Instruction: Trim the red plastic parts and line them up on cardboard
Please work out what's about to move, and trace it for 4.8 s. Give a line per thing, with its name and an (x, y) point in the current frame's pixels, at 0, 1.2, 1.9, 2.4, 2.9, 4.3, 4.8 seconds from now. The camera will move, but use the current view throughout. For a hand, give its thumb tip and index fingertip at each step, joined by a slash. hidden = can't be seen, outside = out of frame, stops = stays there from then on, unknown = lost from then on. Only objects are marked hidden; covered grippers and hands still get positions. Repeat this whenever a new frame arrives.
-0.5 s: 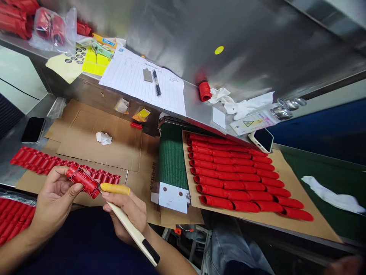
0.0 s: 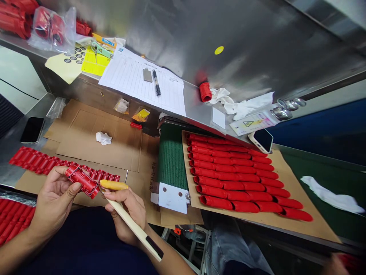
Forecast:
red plastic tube part: (83, 181) (90, 186) (87, 187) (87, 189) (86, 190) (76, 187) (74, 187)
cream-handled trimming knife: (133, 225) (126, 217) (123, 227) (125, 231) (123, 230) (130, 228) (128, 220)
left hand: (82, 180)/(72, 172) (88, 185)/(82, 180) (88, 190)/(82, 185) (87, 193)/(81, 187) (86, 193)/(80, 188) (87, 191)/(84, 179) (87, 188)/(85, 177)
right hand: (107, 204)/(106, 196) (104, 196)/(99, 189) (99, 201)/(94, 195) (99, 205)/(94, 197) (98, 206)/(93, 200) (103, 205)/(97, 196) (109, 205)/(102, 199)

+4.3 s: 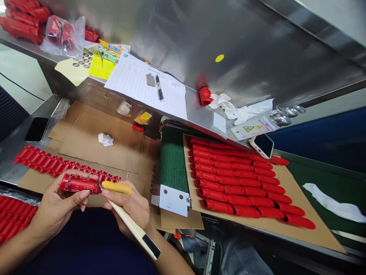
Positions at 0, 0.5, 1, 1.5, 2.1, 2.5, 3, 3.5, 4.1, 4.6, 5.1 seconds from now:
red plastic tube part: (80, 184) (78, 185) (83, 168) (77, 187) (85, 188) (85, 187) (85, 184) (14, 149) hidden hidden hidden
red plastic tube part: (138, 128) (138, 128) (138, 128) (138, 128) (138, 128) (138, 128) (138, 128) (138, 128) (156, 120) (188, 135) (97, 169)
cream-handled trimming knife: (133, 225) (130, 218) (125, 212) (120, 206) (132, 233) (127, 232) (151, 198) (127, 191) (167, 209) (181, 205) (135, 199)
left hand: (91, 188)/(88, 177) (91, 186)/(88, 175) (85, 178)/(90, 168) (82, 192)/(78, 179) (95, 193)/(85, 179) (95, 191)/(87, 180) (91, 187)/(87, 177) (20, 146)/(16, 150) (145, 133)/(144, 128) (137, 156)/(133, 155) (89, 177)/(87, 170)

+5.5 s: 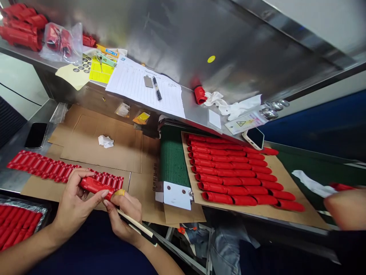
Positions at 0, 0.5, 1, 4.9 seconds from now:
red plastic tube part: (97, 188) (110, 183) (141, 189) (153, 178)
cream-handled trimming knife: (136, 226) (142, 210) (183, 232) (189, 238)
crumpled white tissue: (106, 141) (106, 141) (120, 142) (163, 190)
left hand: (101, 183)/(93, 173) (96, 152)/(97, 161) (130, 132)/(125, 137) (149, 189)/(176, 183)
right hand: (108, 201)/(108, 207) (118, 193)/(119, 203) (154, 202)/(153, 209) (172, 200)/(166, 203)

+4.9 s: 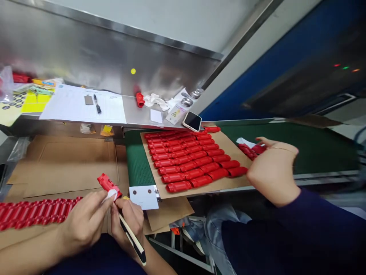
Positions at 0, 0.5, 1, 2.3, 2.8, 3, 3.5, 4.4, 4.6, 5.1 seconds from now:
red plastic tube part: (109, 186) (109, 185) (109, 184) (38, 222) (49, 228) (50, 226) (54, 223) (40, 214) stops
cream-handled trimming knife: (131, 236) (130, 228) (130, 220) (75, 264) (69, 272) (70, 268) (70, 273) (77, 254) (79, 250) (80, 250)
crumpled white tissue: (111, 196) (98, 153) (87, 118) (75, 89) stops

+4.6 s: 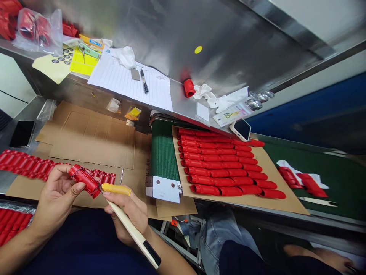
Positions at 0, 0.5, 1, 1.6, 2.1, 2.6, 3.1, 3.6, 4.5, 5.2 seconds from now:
red plastic tube part: (85, 181) (85, 181) (84, 182) (89, 183) (90, 183) (91, 183) (92, 190) (83, 180) (83, 184) (84, 188)
cream-handled trimming knife: (132, 229) (132, 229) (136, 226) (138, 197) (127, 221) (124, 227) (156, 199) (135, 218) (135, 223) (134, 226)
left hand: (85, 180)/(74, 172) (86, 181)/(74, 172) (85, 182)/(74, 174) (91, 184)/(82, 172) (93, 184)/(86, 179) (94, 187)/(87, 180) (92, 183)/(91, 167) (92, 184)/(90, 172) (95, 187)/(90, 178) (95, 194)/(86, 181)
right hand: (108, 207)/(104, 196) (109, 205)/(104, 195) (109, 207)/(106, 198) (114, 194)/(112, 189) (105, 198)/(99, 188) (107, 200)/(100, 190) (126, 179)/(120, 176) (113, 194)/(109, 182) (110, 198)/(106, 191) (112, 200)/(109, 186)

